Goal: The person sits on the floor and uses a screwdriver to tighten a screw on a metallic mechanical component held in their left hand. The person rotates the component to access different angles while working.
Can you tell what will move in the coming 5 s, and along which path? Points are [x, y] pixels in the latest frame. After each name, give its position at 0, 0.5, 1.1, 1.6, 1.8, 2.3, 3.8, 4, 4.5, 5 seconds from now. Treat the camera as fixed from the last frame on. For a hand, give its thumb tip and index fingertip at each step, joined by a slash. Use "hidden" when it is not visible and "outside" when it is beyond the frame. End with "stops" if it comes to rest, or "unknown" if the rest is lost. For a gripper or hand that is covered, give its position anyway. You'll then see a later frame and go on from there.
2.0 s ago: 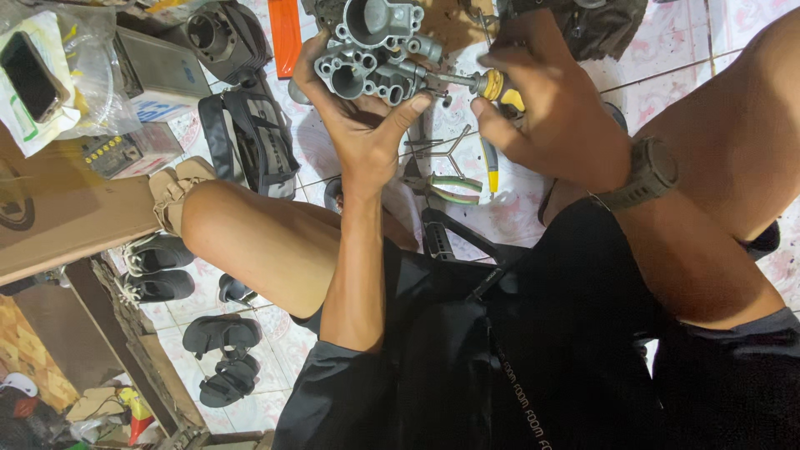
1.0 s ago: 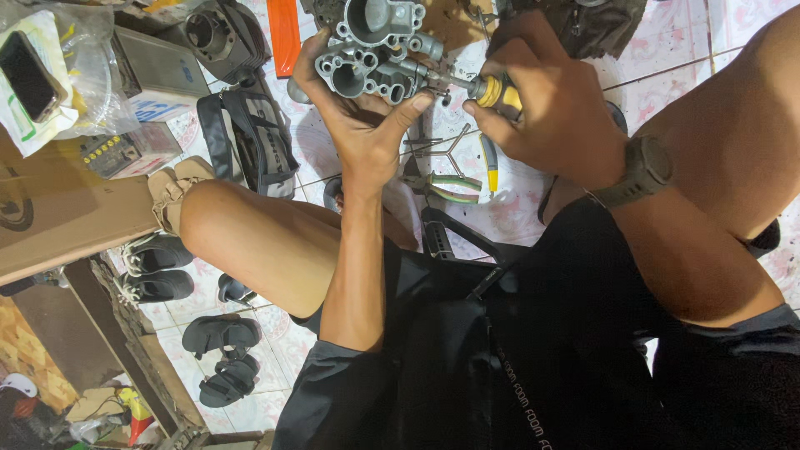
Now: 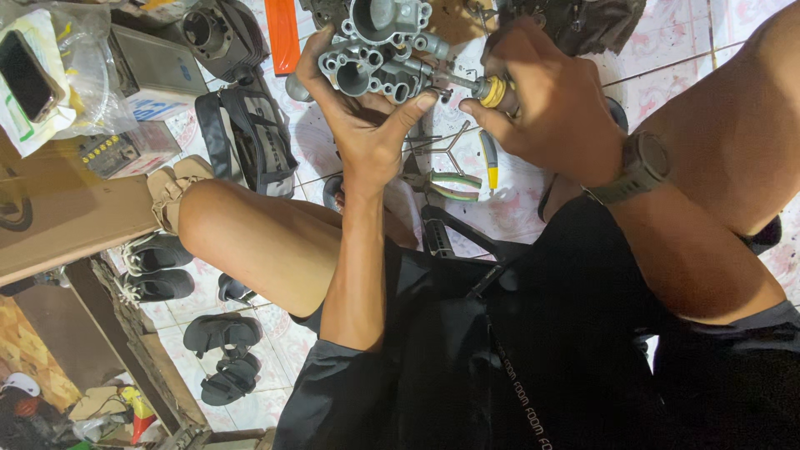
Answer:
silver metal carburetor body: [380, 51] [377, 49] [377, 49] [380, 47] [382, 49] [381, 51] [417, 57] stops
yellow and black screwdriver: [490, 91] [489, 90] [493, 77] [493, 79] [495, 83] [495, 81] [513, 77] [511, 76] [512, 76] [507, 71]
left hand: [432, 96]/[332, 42] [427, 95]/[327, 41] [427, 95]/[327, 41] [430, 94]/[331, 38] [431, 96]/[332, 38] [430, 98]/[332, 42] [459, 111]/[369, 47] stops
right hand: [469, 113]/[496, 76] [466, 115]/[500, 68] [482, 102]/[493, 71] [477, 101]/[488, 68] [470, 108]/[504, 63] [479, 101]/[495, 47] [472, 83]/[490, 94] [470, 82]/[492, 90] [472, 82]/[494, 90] [471, 86]/[481, 93]

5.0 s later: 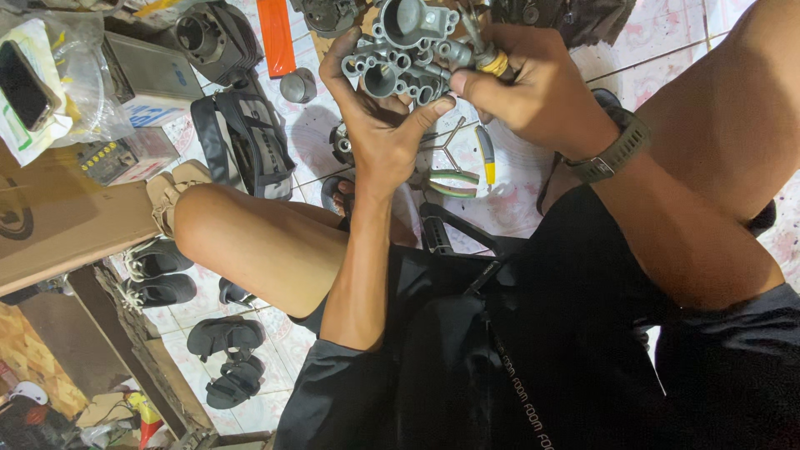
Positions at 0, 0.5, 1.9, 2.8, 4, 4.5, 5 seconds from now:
silver metal carburetor body: [406, 51] [405, 50] [455, 30] [485, 17] [495, 2] stops
yellow and black screwdriver: [495, 64] [498, 66] [541, 51] [559, 44] [572, 33] stops
left hand: [448, 104]/[359, 42] [449, 103]/[358, 41] [490, 90]/[412, 25] [514, 81]/[438, 10] [525, 68]/outside stops
right hand: [459, 80]/[470, 87] [460, 74]/[487, 102] [503, 66]/[518, 92] [523, 60]/[532, 78] [529, 54]/[543, 68] [531, 54]/[540, 68] [534, 50]/[538, 45]

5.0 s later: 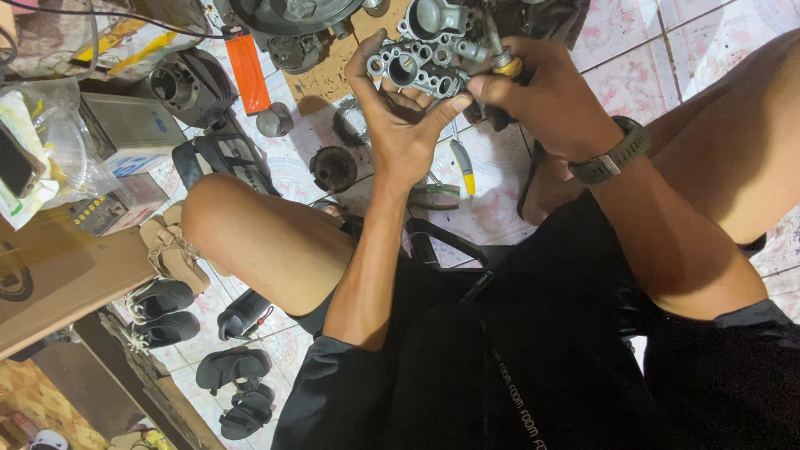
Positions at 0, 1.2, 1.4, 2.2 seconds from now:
right hand: [475, 83]/[482, 75] [473, 91]/[478, 89] [477, 82]/[485, 105] [483, 78]/[492, 95]

